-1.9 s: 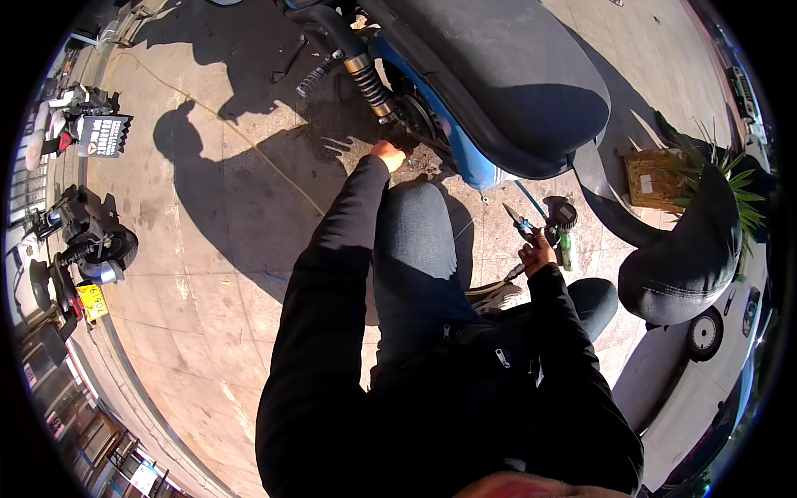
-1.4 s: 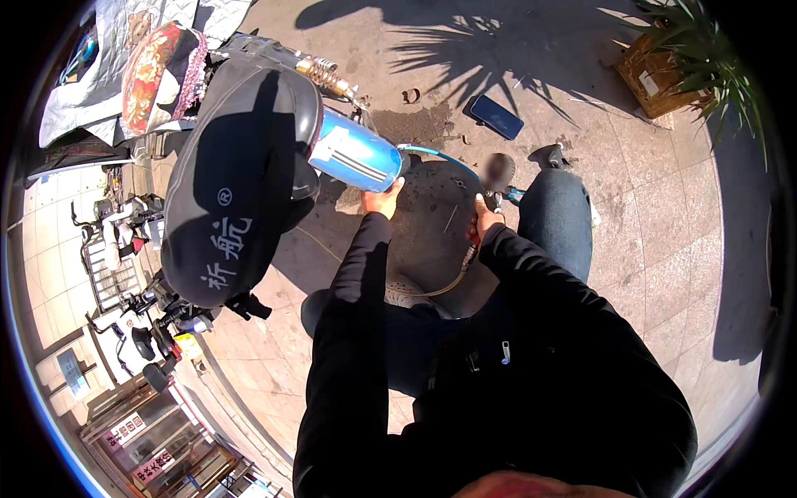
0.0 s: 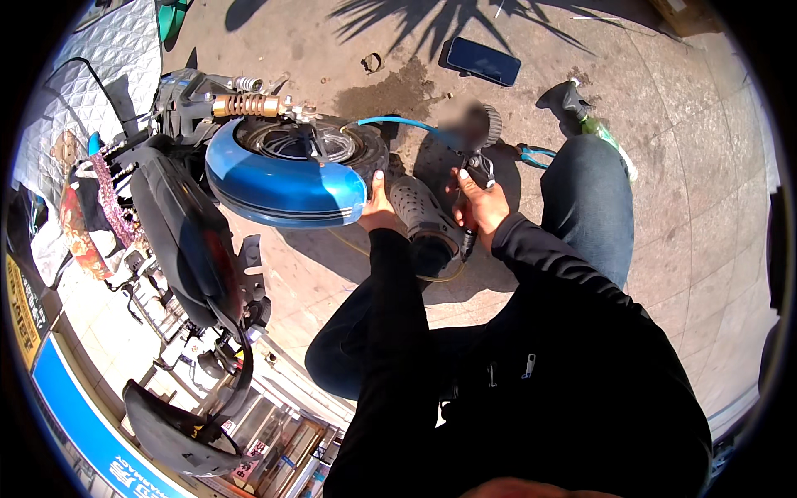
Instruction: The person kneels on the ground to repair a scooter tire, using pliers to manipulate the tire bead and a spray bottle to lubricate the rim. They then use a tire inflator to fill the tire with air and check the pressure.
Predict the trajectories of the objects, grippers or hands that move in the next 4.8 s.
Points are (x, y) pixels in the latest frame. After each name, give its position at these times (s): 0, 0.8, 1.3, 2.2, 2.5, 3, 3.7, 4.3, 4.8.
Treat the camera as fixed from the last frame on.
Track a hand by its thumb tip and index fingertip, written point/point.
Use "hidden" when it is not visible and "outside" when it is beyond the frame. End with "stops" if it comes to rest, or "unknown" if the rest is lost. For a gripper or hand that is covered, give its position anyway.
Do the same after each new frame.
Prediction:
tire inflator with round gauge and blue hose: (476, 164) (457, 133) (427, 164) (407, 155) (403, 158) (419, 138) (413, 131) (410, 129) (404, 133)
left hand: (379, 170)/(351, 172) (374, 179)/(361, 186) (377, 174)/(357, 174) (377, 185)/(357, 180) (377, 184)/(358, 181) (387, 184)/(363, 179) (375, 191)/(349, 182) (376, 185)/(347, 179) (377, 185)/(349, 181)
right hand: (461, 169)/(456, 185) (438, 135)/(450, 159) (418, 174)/(434, 201) (388, 175)/(407, 191) (385, 176)/(402, 191) (404, 148)/(411, 158) (399, 140)/(396, 148) (394, 139)/(395, 153) (388, 141)/(398, 158)

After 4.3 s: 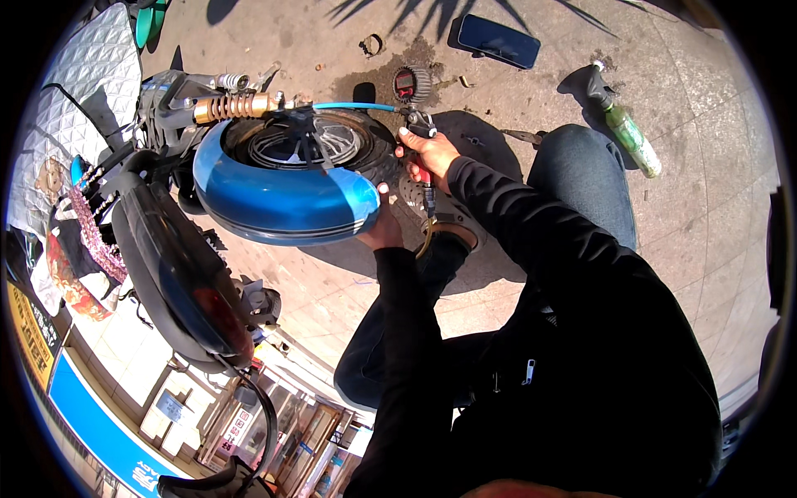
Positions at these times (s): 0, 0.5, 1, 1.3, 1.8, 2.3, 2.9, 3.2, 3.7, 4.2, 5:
tire inflator with round gauge and blue hose: (417, 121) (410, 124) (409, 121) (412, 115) (409, 96) (402, 106) (400, 106) (404, 108) (430, 102) (441, 121) (453, 120)
left hand: (383, 185)/(350, 180) (384, 185)/(353, 182) (388, 182)/(360, 180) (394, 185)/(368, 178) (382, 190)/(353, 181) (379, 187)/(351, 182) (381, 183)/(356, 181) (404, 180)/(374, 173) (390, 180)/(358, 183) (393, 168)/(378, 169) (393, 158)/(362, 160)
right hand: (400, 133)/(402, 147) (393, 135)/(405, 152) (392, 133)/(404, 151) (397, 121)/(401, 139) (395, 106)/(394, 119) (385, 114)/(395, 129) (385, 113)/(394, 131) (389, 110)/(385, 126) (414, 108)/(414, 119) (426, 127)/(435, 148) (430, 134)/(447, 162)

